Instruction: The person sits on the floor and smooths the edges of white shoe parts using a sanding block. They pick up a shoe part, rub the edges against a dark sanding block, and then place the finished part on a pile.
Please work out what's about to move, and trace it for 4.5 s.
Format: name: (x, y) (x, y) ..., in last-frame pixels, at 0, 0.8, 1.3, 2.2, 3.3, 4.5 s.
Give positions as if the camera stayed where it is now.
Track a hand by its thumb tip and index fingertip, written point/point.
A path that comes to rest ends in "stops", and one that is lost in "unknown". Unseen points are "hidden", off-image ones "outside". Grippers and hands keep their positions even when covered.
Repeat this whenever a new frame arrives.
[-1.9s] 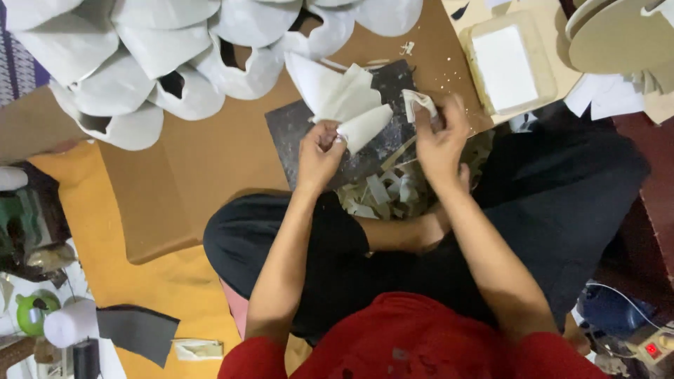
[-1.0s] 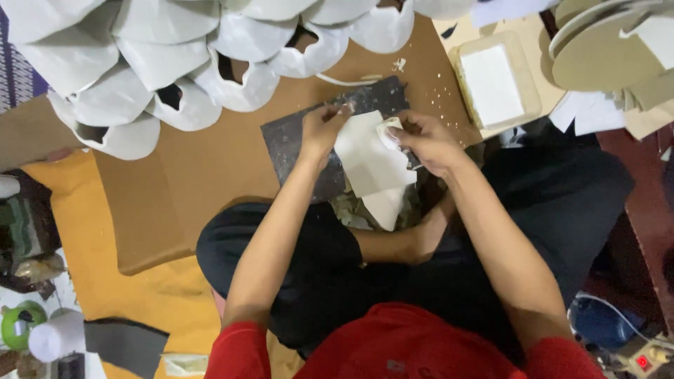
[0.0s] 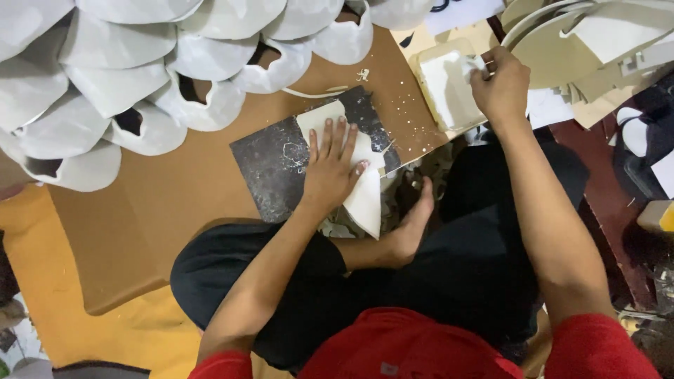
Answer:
white shoe upper with cream lining: (355, 166) (340, 165) (317, 171) stops
small folded foam pad: (476, 68) (449, 110) (441, 109) (334, 166) (370, 136) (330, 126)
left hand: (367, 162)/(354, 126) (334, 183)/(325, 144) (325, 183)/(310, 130) (327, 186)/(310, 130) (330, 188)/(309, 130) (314, 159)/(302, 131)
right hand: (477, 70)/(482, 63) (452, 120)/(458, 111) (442, 111)/(450, 108) (332, 172)/(336, 163) (367, 141)/(372, 133) (335, 129)/(333, 120)

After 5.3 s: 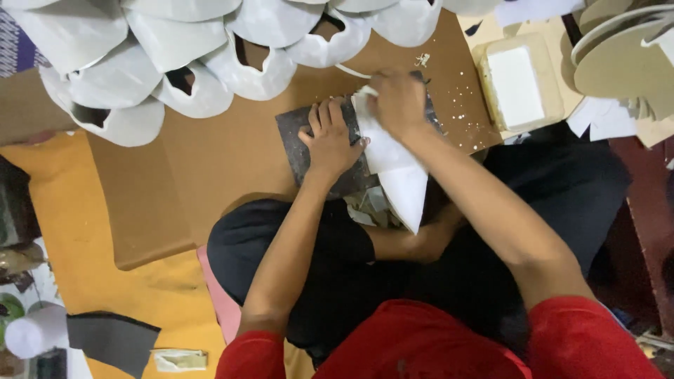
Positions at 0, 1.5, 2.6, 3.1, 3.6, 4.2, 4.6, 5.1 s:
white shoe upper with cream lining: (392, 156) (392, 156) (392, 156) (392, 156) (392, 156) (392, 156) (416, 155) (576, 176)
small folded foam pad: (368, 94) (389, 82) (365, 123) (384, 154) (431, 134) (402, 81) (397, 97) (406, 105)
left hand: (367, 142)/(339, 104) (366, 139)/(353, 96) (331, 119)/(355, 101) (363, 138)/(360, 102) (375, 159)/(360, 101) (375, 159)/(359, 102) (371, 131)/(348, 94) (337, 106)/(350, 91)
right hand: (370, 95)/(373, 92) (382, 91)/(377, 78) (365, 124)/(372, 128) (380, 163)/(381, 156) (426, 135)/(431, 132) (404, 86)/(405, 82) (392, 94)/(404, 101) (405, 110)/(403, 91)

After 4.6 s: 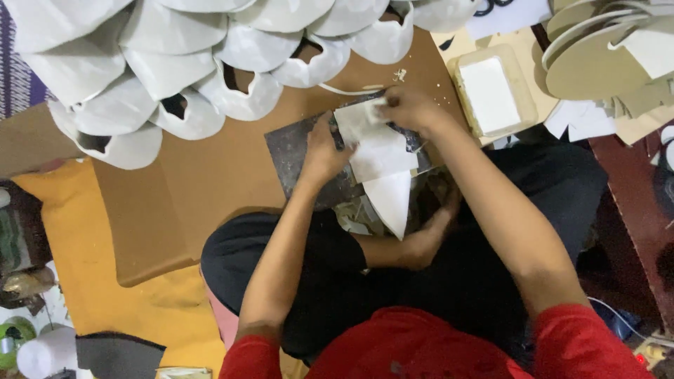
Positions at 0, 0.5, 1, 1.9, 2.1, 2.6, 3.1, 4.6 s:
white shoe upper with cream lining: (377, 160) (369, 161) (404, 146) (509, 110) (567, 58) (441, 73) (407, 87) (407, 106)
small folded foam pad: (378, 109) (368, 116) (396, 128) (426, 130) (439, 116) (439, 137) (441, 145) (434, 151)
left hand: (355, 143)/(331, 111) (306, 122)/(321, 108) (374, 137)/(344, 96) (385, 122)/(392, 106) (389, 120)/(398, 88) (399, 140)/(388, 108) (391, 145)/(383, 122) (382, 165)/(383, 156)
right hand: (373, 107)/(385, 113) (368, 120)/(363, 104) (392, 133)/(382, 121) (423, 129)/(417, 123) (429, 114)/(431, 108) (436, 145)/(423, 134) (442, 148)/(429, 141) (439, 152)/(426, 151)

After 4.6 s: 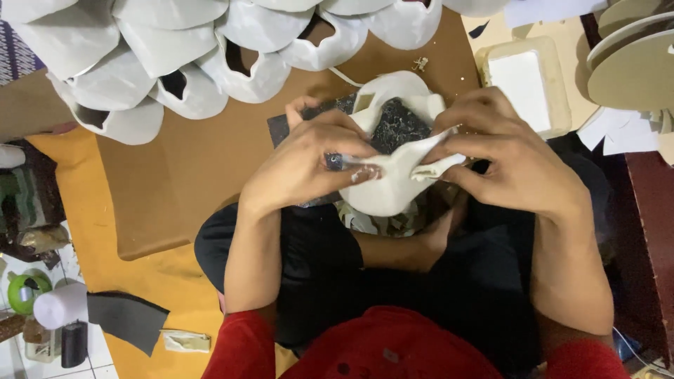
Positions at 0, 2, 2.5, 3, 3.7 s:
small folded foam pad: (438, 167) hidden hidden hidden (396, 87)
left hand: (377, 178)/(380, 167) (77, 69)/(81, 72) (156, 67)/(155, 52) (190, 60)/(187, 55) (387, 101)/(386, 94)

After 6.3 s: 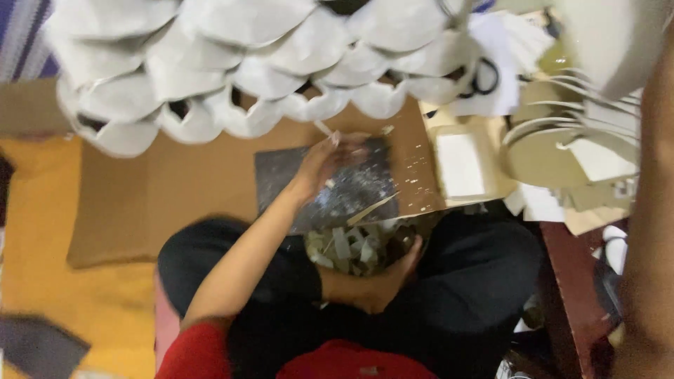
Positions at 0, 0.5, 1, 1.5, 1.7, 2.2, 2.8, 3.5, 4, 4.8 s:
small folded foam pad: hidden (382, 180) (370, 198) (366, 192) (365, 195) (364, 181) (367, 183) (376, 181) (369, 189) (388, 166)
white shoe upper with cream lining: hidden (327, 170) (324, 182) (329, 180) (330, 178) (325, 188) (325, 183) (334, 183) (329, 200) (343, 181)
left hand: (334, 134)/(362, 135) (309, 152)/(313, 151) (309, 158)/(310, 150) (318, 172)/(296, 153) (319, 170)/(271, 133) (323, 165)/(317, 155) (345, 165)/(327, 151) (329, 164)/(323, 155) (342, 170)/(338, 164) (351, 207)/(353, 172)

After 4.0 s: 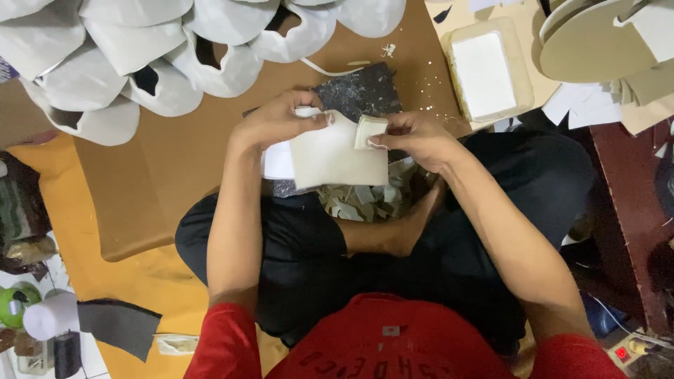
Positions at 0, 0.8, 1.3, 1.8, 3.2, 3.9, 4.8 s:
small folded foam pad: (370, 133) (388, 99) (484, 55) (475, 57) (328, 87) (360, 97) (365, 59)
white shoe upper with cream lining: (329, 153) (342, 126) stops
left hand: (332, 118)/(328, 110) (355, 155)/(350, 115) (361, 160)/(367, 123) (371, 177)/(355, 140) (375, 194)/(358, 153) (374, 199)/(372, 153) (332, 145)/(344, 137)
right hand: (368, 143)/(368, 131) (385, 107)/(396, 105) (476, 58)/(483, 30) (478, 59)/(488, 52) (320, 91)/(324, 86) (358, 105)/(359, 98) (362, 67)/(360, 59)

